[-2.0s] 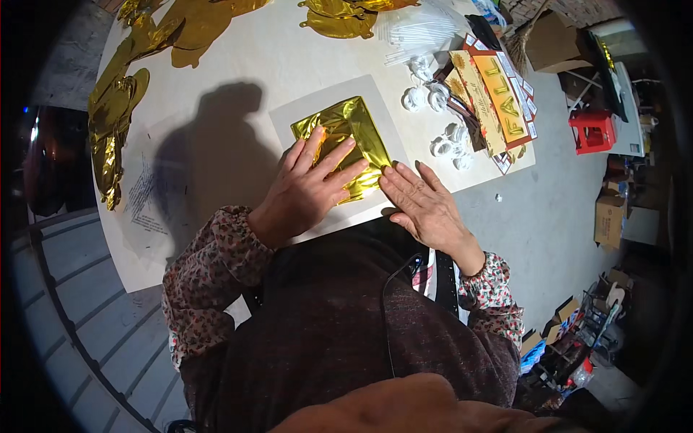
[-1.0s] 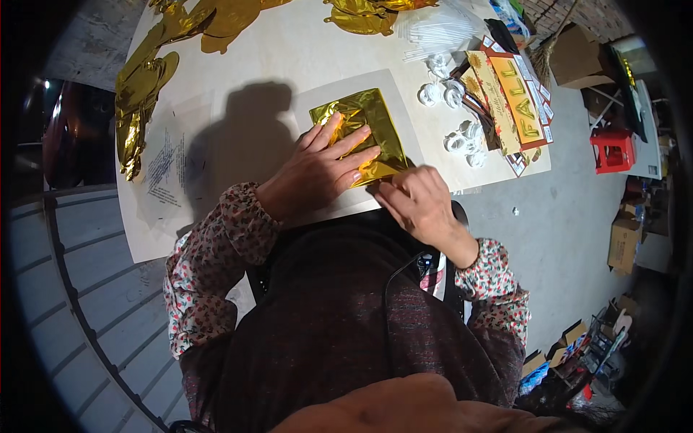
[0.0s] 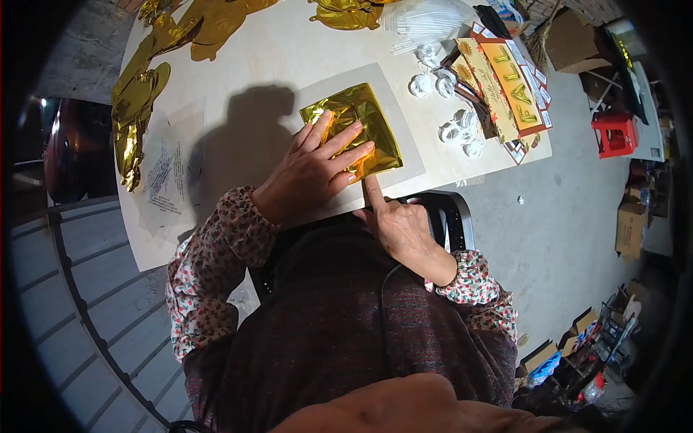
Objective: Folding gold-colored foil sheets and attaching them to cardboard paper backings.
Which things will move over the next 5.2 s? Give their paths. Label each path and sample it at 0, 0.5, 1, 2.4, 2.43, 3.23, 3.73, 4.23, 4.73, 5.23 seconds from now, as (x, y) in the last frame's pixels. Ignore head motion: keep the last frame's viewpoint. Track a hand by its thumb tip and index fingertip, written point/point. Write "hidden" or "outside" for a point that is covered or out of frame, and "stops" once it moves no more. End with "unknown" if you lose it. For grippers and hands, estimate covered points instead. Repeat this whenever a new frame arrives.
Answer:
folded gold foil sheet: (352, 132) (348, 134) (340, 123) (340, 137) stops
left hand: (349, 175)/(369, 147) (347, 175)/(368, 145) (350, 178)/(359, 150) (349, 183)/(323, 116) (350, 183)/(324, 116) (332, 188)/(295, 119) (335, 173)/(308, 119) (222, 170)/(217, 155) (214, 160)/(214, 156) (173, 185)/(174, 176)
right hand: (359, 214)/(370, 169) (377, 210)/(375, 168) (334, 171)/(343, 102) (346, 135)/(346, 92) (347, 134)/(347, 91) (337, 169)/(334, 106) (341, 165)/(334, 104) (348, 157)/(338, 103) (346, 156)/(337, 102) unknown

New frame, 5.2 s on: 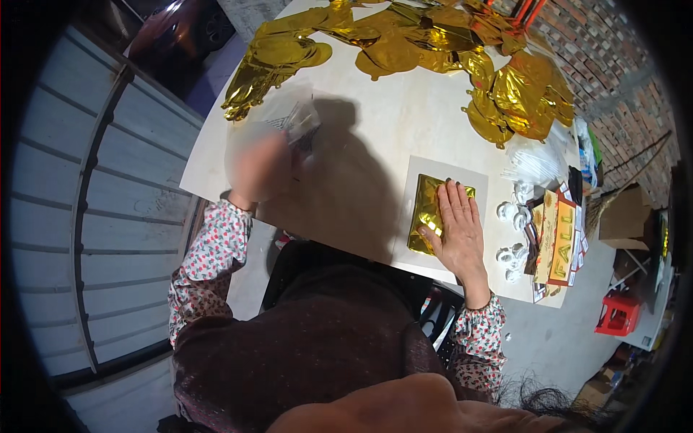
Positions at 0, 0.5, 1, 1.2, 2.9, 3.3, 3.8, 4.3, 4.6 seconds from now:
clear plastic bag with printed text: (284, 130) (308, 99) (320, 128) (276, 87) (355, 173) (357, 147) (416, 49) hidden hidden
left hand: (278, 149)/(282, 143) (262, 73)/(285, 74) (271, 97)/(287, 99) (243, 97)/(263, 96) (395, 130)/(398, 128) (397, 113)/(391, 114) (388, 42)/(389, 30) (399, 190)/(394, 168) (423, 157)/(411, 143)

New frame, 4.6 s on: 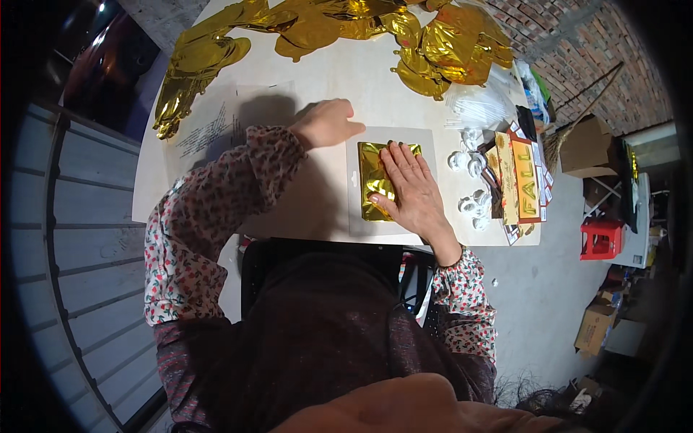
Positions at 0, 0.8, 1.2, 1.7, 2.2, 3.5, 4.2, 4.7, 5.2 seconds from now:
folded gold foil sheet: (390, 182) (391, 181) (390, 182) (384, 181) (390, 181) (396, 144) (436, 122) (459, 134) (458, 143)
cardboard backing card: (391, 182) (392, 183) (391, 184) (383, 179) (392, 175) (398, 142) (442, 120) (464, 130) (462, 139)
clear plastic bag with printed text: hidden hidden hidden hidden hidden (275, 131) (303, 142) (335, 165) (329, 172)
left hand: (359, 127)/(345, 116) (368, 152)/(370, 154) (366, 152)/(371, 150) (353, 155)/(358, 151) (362, 147)/(367, 146) (270, 103)/(271, 79) (324, 78)/(319, 79) (376, 115)/(365, 118) (369, 128)/(363, 134)
right hand: (374, 196)/(388, 149) (372, 195)/(388, 147) (377, 196)/(389, 146) (402, 178)/(438, 138) (410, 182)/(408, 169) (418, 154)/(418, 145) (456, 141)/(458, 131) (470, 156)/(472, 147) (470, 165)/(475, 155)

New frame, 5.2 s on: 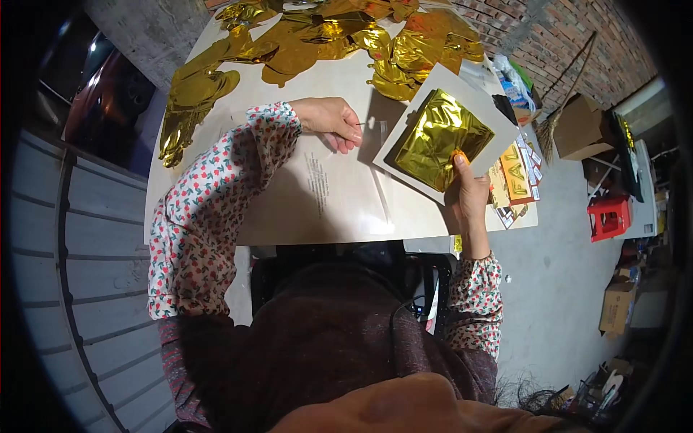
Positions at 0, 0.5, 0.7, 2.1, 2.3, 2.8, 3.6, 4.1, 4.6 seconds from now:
folded gold foil sheet: (442, 140) (417, 173) (415, 178) (409, 175) (404, 177) (394, 184) (392, 198) (383, 197) (378, 197)
cardboard backing card: (444, 135) (421, 169) (418, 174) (412, 171) (407, 174) (397, 180) (393, 196) (382, 194) (375, 192)
clear plastic bag with printed text: (327, 184) (327, 183) (325, 182) (316, 183) (314, 183) (313, 196) (314, 221) (315, 238) (315, 238)
left hand: (358, 139)/(354, 145) (367, 134)/(365, 141) (366, 131)/(364, 138) (355, 120)/(356, 123) (355, 122)/(358, 124) (352, 146)/(367, 136) (334, 174)/(335, 170) (343, 237)/(350, 229) (354, 236)/(359, 232)
right hand: (456, 159)/(460, 149) (434, 183)/(432, 181) (434, 184)/(431, 179) (430, 176)/(427, 174) (424, 178)/(422, 176) (414, 181)/(416, 181) (406, 193)/(413, 193) (394, 191)/(416, 184) (389, 190)/(414, 189)

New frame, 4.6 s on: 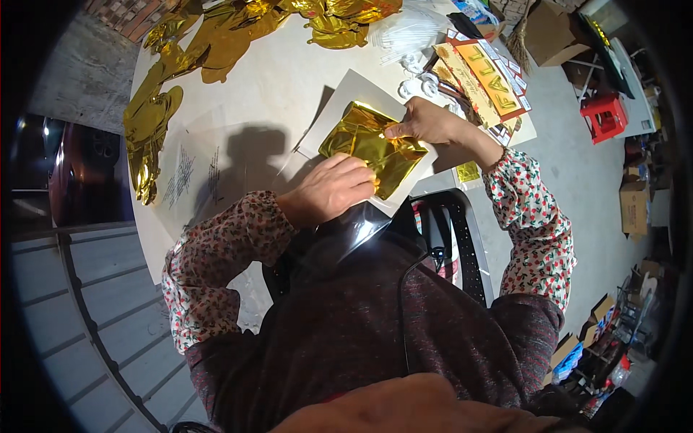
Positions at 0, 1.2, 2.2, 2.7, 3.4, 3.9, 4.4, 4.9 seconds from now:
folded gold foil sheet: (374, 149) (362, 144) (374, 113) (369, 111) (368, 126) (361, 116) (356, 148) (350, 148)
cardboard backing card: (368, 145) (363, 142) (377, 112) (369, 112) (371, 126) (366, 119) (358, 152) (351, 152)
clear plastic bag with printed text: (323, 214) (278, 160) (312, 88) (306, 91) (315, 92) (321, 76) (331, 93) (331, 95)
left hand: (363, 198)/(367, 192) (334, 167)/(358, 97) (340, 185)/(345, 186) (319, 117)/(337, 119) (325, 129)/(336, 134) (365, 145)/(370, 126) (329, 176)/(343, 168) (324, 176)/(338, 173)
right hand: (382, 139)/(406, 130) (384, 143)/(388, 148) (395, 121)/(392, 121) (392, 123)/(387, 128) (413, 105)/(411, 108) (420, 109)/(418, 111) (412, 115)/(407, 112) (403, 124)/(396, 122)

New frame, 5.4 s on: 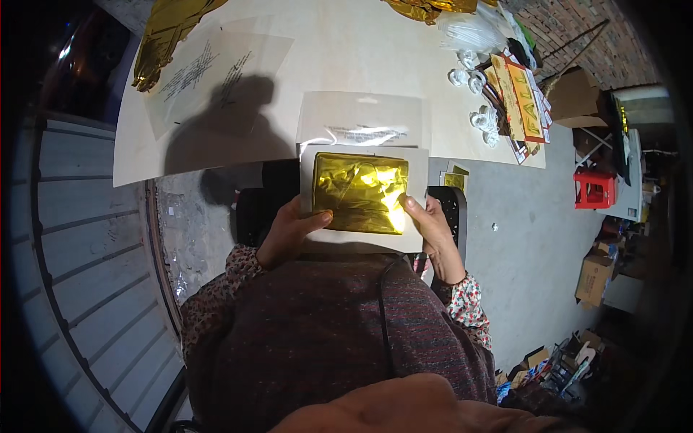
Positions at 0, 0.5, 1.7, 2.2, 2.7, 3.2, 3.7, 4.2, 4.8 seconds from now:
folded gold foil sheet: (360, 193) (364, 191) (366, 200) (366, 195) (365, 186) (365, 184) (366, 187) (370, 199) (373, 213)
clear plastic bag with printed text: (363, 130) (362, 129) (363, 140) (363, 137) (361, 134) (356, 142) (354, 145) (366, 165) (370, 180)
left hand: (327, 218)/(330, 199) (316, 200)/(322, 193) (321, 188)/(334, 182) (319, 193)/(327, 180) (333, 210)/(327, 171) (326, 206)/(328, 189) (324, 201)/(329, 215) (326, 192)/(337, 198) (330, 213)/(338, 216)
right hand: (403, 199)/(395, 193) (402, 194)/(398, 187) (415, 182)/(402, 185) (416, 199)/(405, 202) (391, 229)/(400, 190) (424, 188)/(410, 180) (429, 194)/(412, 186) (406, 198)/(401, 194) (406, 216)/(401, 211)

